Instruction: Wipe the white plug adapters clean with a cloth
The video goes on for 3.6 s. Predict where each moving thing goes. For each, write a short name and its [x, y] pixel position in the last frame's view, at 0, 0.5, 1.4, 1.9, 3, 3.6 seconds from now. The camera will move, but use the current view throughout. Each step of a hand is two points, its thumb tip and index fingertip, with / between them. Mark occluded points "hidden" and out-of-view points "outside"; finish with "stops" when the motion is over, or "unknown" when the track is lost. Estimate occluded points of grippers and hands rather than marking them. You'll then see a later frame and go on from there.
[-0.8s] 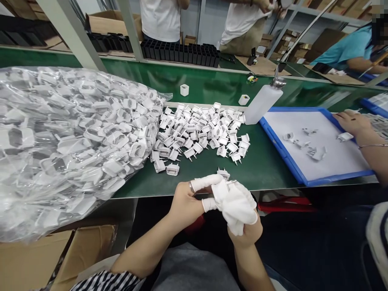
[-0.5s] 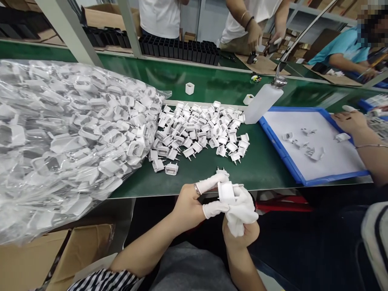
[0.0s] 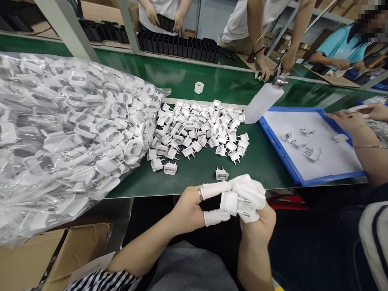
white wiping cloth: [250, 196] [241, 201] [245, 200] [251, 213] [245, 223] [247, 215]
white plug adapter: [230, 203] [231, 212] [242, 213] [245, 216] [265, 219] [267, 213]
left hand: [228, 218]/[236, 186] [226, 222]/[234, 195] [228, 225]/[236, 198] [228, 229]/[238, 196] [232, 225]/[233, 202] [226, 212]/[229, 196]
right hand: [235, 197]/[238, 186] [236, 202]/[220, 196] [239, 205]/[228, 191] [243, 218]/[238, 204] [233, 221]/[228, 218] [232, 213]/[231, 211]

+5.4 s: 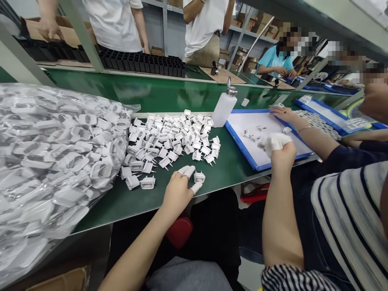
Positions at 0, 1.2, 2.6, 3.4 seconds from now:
white plug adapter: [199, 177] [198, 185] hidden [206, 203]
left hand: [197, 181]/[193, 167] [200, 189]/[200, 186] [203, 190]/[204, 203] [214, 212]/[216, 197]

